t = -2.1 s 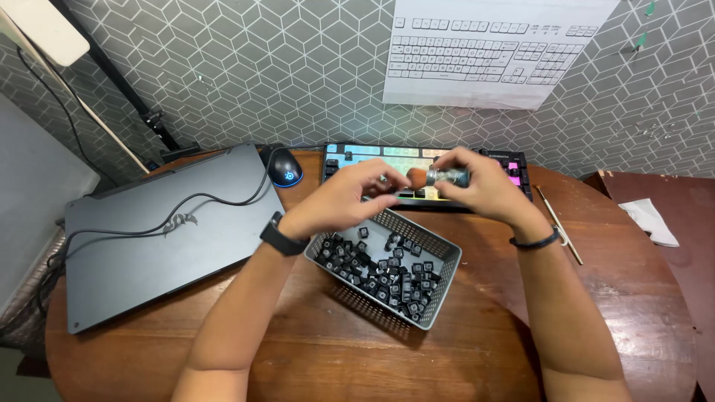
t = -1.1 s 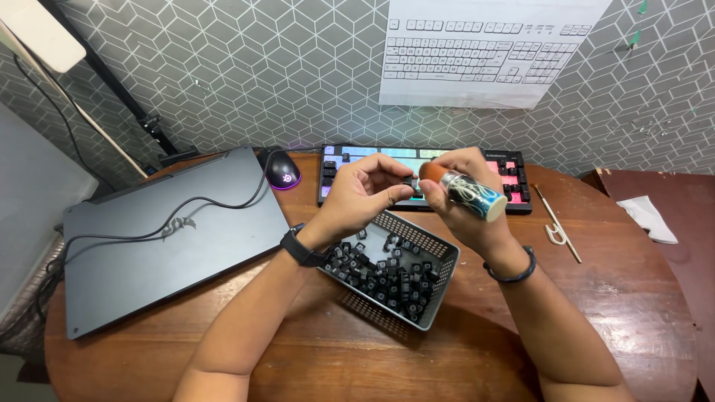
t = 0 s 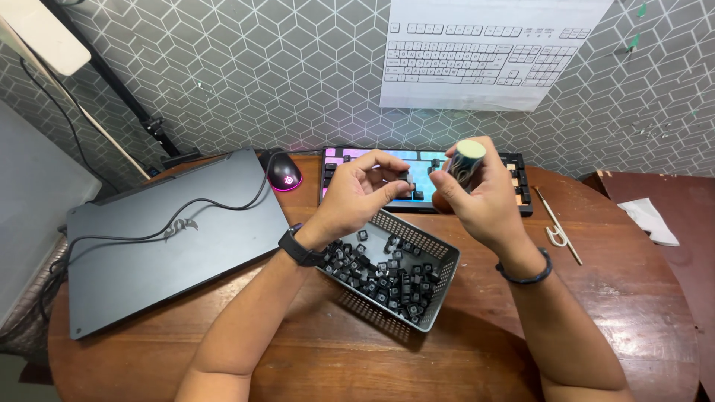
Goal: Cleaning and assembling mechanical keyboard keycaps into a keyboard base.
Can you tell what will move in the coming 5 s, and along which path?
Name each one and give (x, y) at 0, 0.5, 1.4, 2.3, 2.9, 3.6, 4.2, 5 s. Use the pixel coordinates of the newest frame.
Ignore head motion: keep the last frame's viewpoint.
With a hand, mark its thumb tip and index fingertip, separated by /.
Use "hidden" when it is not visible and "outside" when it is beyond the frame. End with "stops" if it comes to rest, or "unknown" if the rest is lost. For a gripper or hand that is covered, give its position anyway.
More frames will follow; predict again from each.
blue-handled brush with orange bristles: (460, 171) (467, 180) (460, 163) (440, 174) (442, 171) (455, 157) (440, 166) (442, 173)
right hand: (435, 172)/(449, 161) (479, 193)/(470, 163) (461, 161)/(461, 150) (431, 181)/(436, 163) (435, 175)/(439, 163) (446, 158)/(456, 147) (447, 163)/(437, 156) (445, 173)/(443, 162)

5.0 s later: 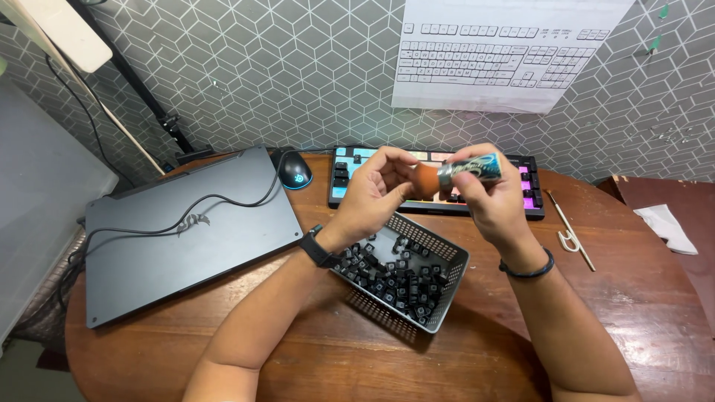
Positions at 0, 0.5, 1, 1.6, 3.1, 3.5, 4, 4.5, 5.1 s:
blue-handled brush with orange bristles: (455, 173) (456, 169) (457, 172) (461, 162) (457, 178) (470, 175) (472, 174) (445, 182) (432, 226)
black keycap: hidden hidden hidden (413, 179) hidden hidden hidden (409, 156) (408, 174)
left hand: (416, 186)/(414, 162) (419, 189)/(415, 165) (417, 188)/(410, 165) (408, 180)/(412, 166) (413, 189)/(421, 154) (414, 189)/(425, 157) (417, 188)/(420, 153) (404, 162)/(416, 140) (404, 176)/(416, 161)
right hand: (457, 174)/(456, 162) (454, 173)/(457, 158) (454, 176)/(458, 162) (467, 161)/(460, 149) (452, 181)/(448, 164) (471, 176)/(461, 161) (470, 175)/(465, 165) (442, 192)/(442, 174) (425, 191)/(426, 185)

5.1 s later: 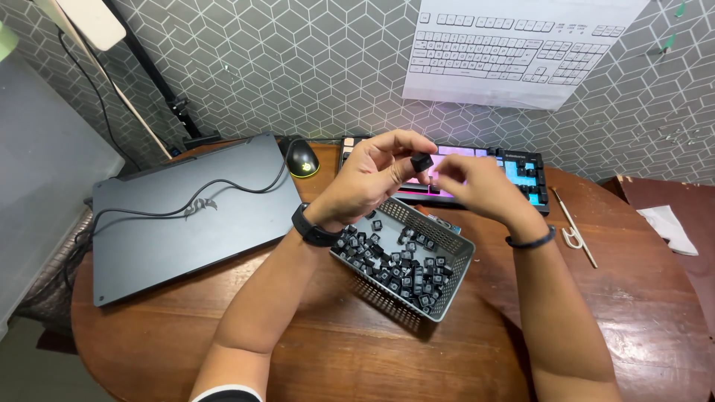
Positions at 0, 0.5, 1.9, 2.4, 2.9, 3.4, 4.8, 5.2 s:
black keycap: (421, 163) (441, 157) (449, 140) (449, 138) (438, 140) (437, 143) (422, 150) (422, 148)
left hand: (417, 165)/(430, 150) (425, 163)/(429, 128) (352, 161)/(366, 145) (347, 164)/(366, 145) stops
right hand: (435, 181)/(436, 176) (441, 169)/(442, 150) (446, 146)/(452, 134) (448, 144)/(454, 133) (436, 147)/(439, 139) (434, 148)/(440, 141) (422, 156)/(424, 146) (422, 154)/(421, 146)

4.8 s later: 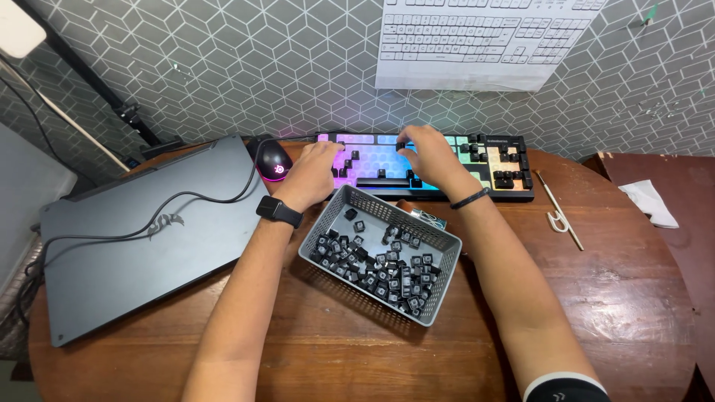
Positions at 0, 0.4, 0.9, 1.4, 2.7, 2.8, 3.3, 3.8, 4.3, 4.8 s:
black keycap: (400, 146) (399, 144) (397, 145) (398, 144) hidden hidden (454, 104) (460, 124) (455, 131) (443, 131)
right hand: (400, 153)/(402, 142) (399, 150)/(399, 142) (397, 145)/(396, 140) (398, 145)/(399, 136) (403, 154)/(403, 147) (402, 158)/(402, 149) (447, 111)/(450, 104) (460, 133)/(459, 121) (450, 137)/(455, 126) (437, 139)/(442, 125)

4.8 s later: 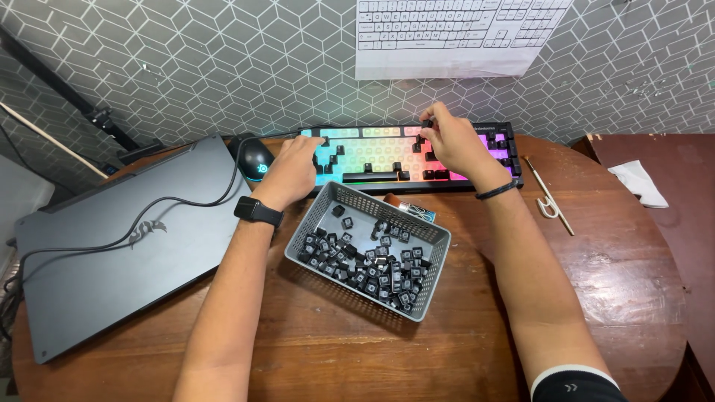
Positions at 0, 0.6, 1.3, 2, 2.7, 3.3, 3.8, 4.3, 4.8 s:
black keycap: (427, 123) (425, 115) (417, 120) (420, 119) (400, 129) (394, 139) (393, 141) stops
right hand: (422, 131)/(425, 117) (423, 123)/(425, 111) (414, 126)/(417, 116) (416, 124)/(419, 114) (398, 135)/(399, 124) (393, 146)/(392, 133) (395, 140)/(391, 136) stops

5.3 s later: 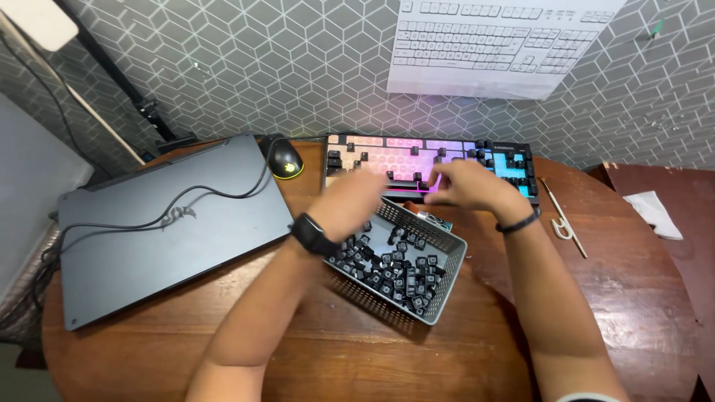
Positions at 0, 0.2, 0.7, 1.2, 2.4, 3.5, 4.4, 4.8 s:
blue-handled brush with orange bristles: (428, 217) (428, 211) (432, 193) (446, 155) (468, 145) (475, 149) (458, 150) (463, 151)
black keycap: (366, 227) hidden hidden hidden (409, 137) (416, 151) hidden hidden
left hand: (374, 200)/(374, 195) (383, 222)/(377, 221) (376, 215)/(376, 217) (386, 212)/(387, 208) (399, 139)/(406, 134) (407, 149)/(416, 146) (420, 177)/(419, 144) (425, 178)/(429, 154)
right hand: (427, 204)/(434, 186) (425, 219)/(430, 202) (433, 206)/(437, 195) (442, 169)/(448, 145) (475, 148)/(473, 127) (478, 151)/(483, 131) (453, 150)/(457, 138) (459, 147)/(461, 140)

